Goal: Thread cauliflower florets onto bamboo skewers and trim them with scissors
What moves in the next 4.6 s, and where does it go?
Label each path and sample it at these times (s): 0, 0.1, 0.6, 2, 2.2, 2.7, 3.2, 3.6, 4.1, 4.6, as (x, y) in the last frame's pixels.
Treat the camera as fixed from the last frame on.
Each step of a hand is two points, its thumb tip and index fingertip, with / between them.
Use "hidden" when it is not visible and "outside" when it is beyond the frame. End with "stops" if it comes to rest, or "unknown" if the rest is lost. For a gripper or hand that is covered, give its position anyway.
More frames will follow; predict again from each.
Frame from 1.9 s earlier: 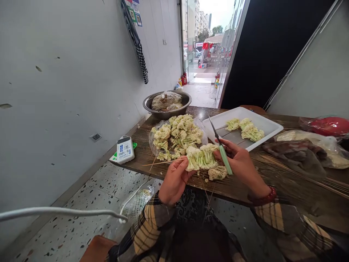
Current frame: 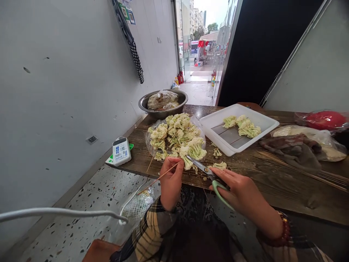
green-handled scissors: (212, 178) (212, 178) (221, 173) (248, 177) (243, 174) (252, 177) stops
large cauliflower skewer: (193, 151) (191, 151) (189, 152) (182, 148) (184, 149) (196, 148) (197, 147) (194, 154) stops
left hand: (183, 161)/(181, 163) (180, 160)/(179, 162) (178, 163)/(176, 164) (167, 156)/(166, 158) (170, 156)/(168, 157) (196, 164)/(195, 162) (193, 165)/(197, 161) (183, 151)/(183, 143) (188, 151)/(186, 145) (192, 151)/(190, 145)
right hand: (215, 186)/(209, 171) (217, 185)/(211, 170) (223, 184)/(218, 165) (254, 185)/(249, 172) (251, 181)/(246, 172) (203, 185)/(196, 186) (193, 183)/(197, 181) (200, 197)/(203, 196) (206, 194)/(202, 192) (206, 188)/(203, 188)

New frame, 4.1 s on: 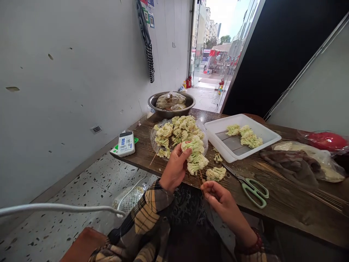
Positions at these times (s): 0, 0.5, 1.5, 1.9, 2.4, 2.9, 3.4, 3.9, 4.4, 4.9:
large cauliflower skewer: (195, 155) (197, 154) (244, 129) (239, 125) (251, 138) stops
small cauliflower skewer: (216, 174) (216, 174) (216, 174) (216, 174) (216, 174) (216, 174) (227, 167) (218, 178) (213, 172) (208, 177)
left hand: (194, 149)/(191, 144) (197, 149)/(195, 145) (185, 153)/(185, 152) (184, 154)/(184, 154) (186, 156)/(185, 155) (184, 157)/(184, 155) (191, 165)/(190, 162) (200, 167)/(199, 163) (201, 171)/(203, 172) (195, 167)/(194, 167)
right hand: (204, 192)/(201, 190) (206, 187)/(202, 187) (245, 135)/(244, 139) (227, 125)/(227, 125) (240, 131)/(239, 134) (224, 177)/(221, 163) (232, 174)/(230, 161) (225, 181)/(220, 169) (219, 173)/(213, 166) (215, 178)/(209, 171)

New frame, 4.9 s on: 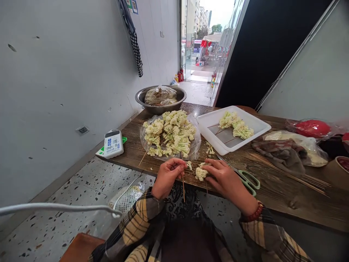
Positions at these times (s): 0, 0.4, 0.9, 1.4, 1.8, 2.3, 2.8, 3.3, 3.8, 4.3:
small cauliflower skewer: (201, 172) (204, 165) (207, 162) stops
cauliflower skewer: (182, 146) (187, 149) (194, 152) (198, 156) (217, 145) (226, 154) (233, 159) (234, 163) (225, 165) (207, 164)
left hand: (187, 165)/(186, 165) (191, 175)/(191, 175) (201, 183)/(201, 185) (203, 187)/(202, 188) (179, 159)/(180, 158) (181, 162)/(182, 160) (179, 159)/(179, 154) (185, 212)/(185, 214) (189, 191)/(190, 193) (191, 158)/(196, 151)
right hand: (208, 174)/(201, 167) (206, 163)/(200, 159) (200, 172)/(199, 177) (198, 174)/(195, 174) (215, 160)/(214, 161) (222, 175)/(220, 174) (229, 181)/(227, 180) (230, 186)/(227, 185) (222, 188)/(218, 186) (206, 187)/(204, 187)

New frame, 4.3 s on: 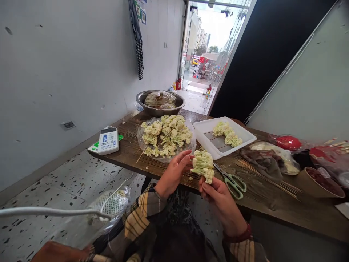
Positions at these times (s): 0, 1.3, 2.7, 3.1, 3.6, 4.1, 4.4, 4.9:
green-handled scissors: (231, 182) (228, 179) (213, 182) (209, 179) (213, 183) (211, 183) stops
cauliflower skewer: (203, 165) (190, 162) (191, 168) (191, 169) (186, 168) (188, 172) (188, 170) (188, 168)
left hand: (191, 157)/(194, 152) (189, 163)/(183, 150) (191, 166)/(188, 157) (191, 167)/(188, 159) (186, 165)/(184, 154) (191, 168)/(188, 157) (190, 167)/(188, 156) (191, 164)/(188, 156)
right hand: (203, 184)/(200, 185) (233, 185)/(231, 176) (208, 191)/(209, 171) (208, 187)/(207, 171) (213, 193)/(211, 174) (213, 193)/(209, 175) (211, 191)/(208, 177) (209, 190)/(207, 175)

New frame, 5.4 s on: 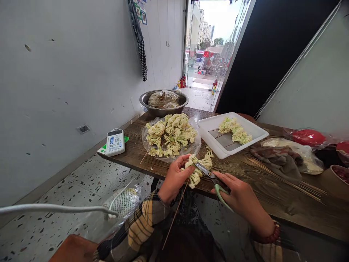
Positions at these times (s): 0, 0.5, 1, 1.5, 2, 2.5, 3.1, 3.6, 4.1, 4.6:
green-handled scissors: (215, 181) (225, 183) (221, 189) (221, 190) (222, 191) (221, 184) (224, 180) (220, 180) (218, 180) (222, 185)
cauliflower skewer: (193, 170) (190, 160) (188, 161) (189, 163) (189, 164) (190, 164) (188, 155) (188, 157) (190, 161) (189, 161)
left hand: (197, 166)/(194, 157) (190, 161)/(187, 151) (186, 161)/(184, 151) (187, 164)/(181, 152) (188, 168)/(180, 156) (189, 166)/(183, 156) (187, 157)/(181, 149) (186, 160)/(181, 150) (189, 163)/(184, 153) (188, 165)/(182, 151)
right hand: (216, 189)/(212, 174) (219, 186)/(218, 172) (221, 197)/(217, 179) (222, 200)/(215, 182) (222, 201)/(216, 183) (221, 192)/(216, 176) (218, 183)/(216, 172) (220, 187)/(217, 172) (218, 187)/(216, 173) (224, 195)/(220, 176)

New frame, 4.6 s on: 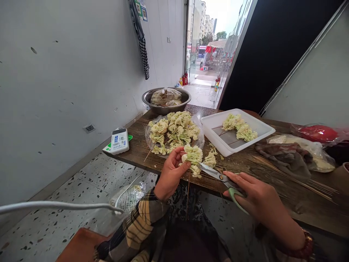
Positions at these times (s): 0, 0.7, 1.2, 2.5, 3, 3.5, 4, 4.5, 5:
green-handled scissors: (227, 182) (228, 181) (237, 179) (215, 162) (219, 164) (213, 171) (213, 168) (222, 182) (222, 180)
cauliflower skewer: (193, 158) (197, 161) (196, 157) (200, 152) (203, 153) (198, 154) (195, 155) (189, 147) (196, 147)
left hand: (191, 162)/(186, 149) (195, 163)/(190, 152) (196, 159)/(191, 147) (191, 154)/(191, 144) (190, 155)/(190, 146) (198, 160)/(198, 155) (195, 159)/(195, 150) (192, 151)/(189, 143) (201, 150)/(197, 140)
right hand: (228, 192)/(224, 174) (229, 188)/(224, 173) (233, 183)/(230, 170) (204, 169)/(209, 157) (212, 168)/(214, 161) (207, 173)/(209, 173) (204, 173)/(206, 163) (217, 191)/(218, 171) (214, 184)/(214, 168)

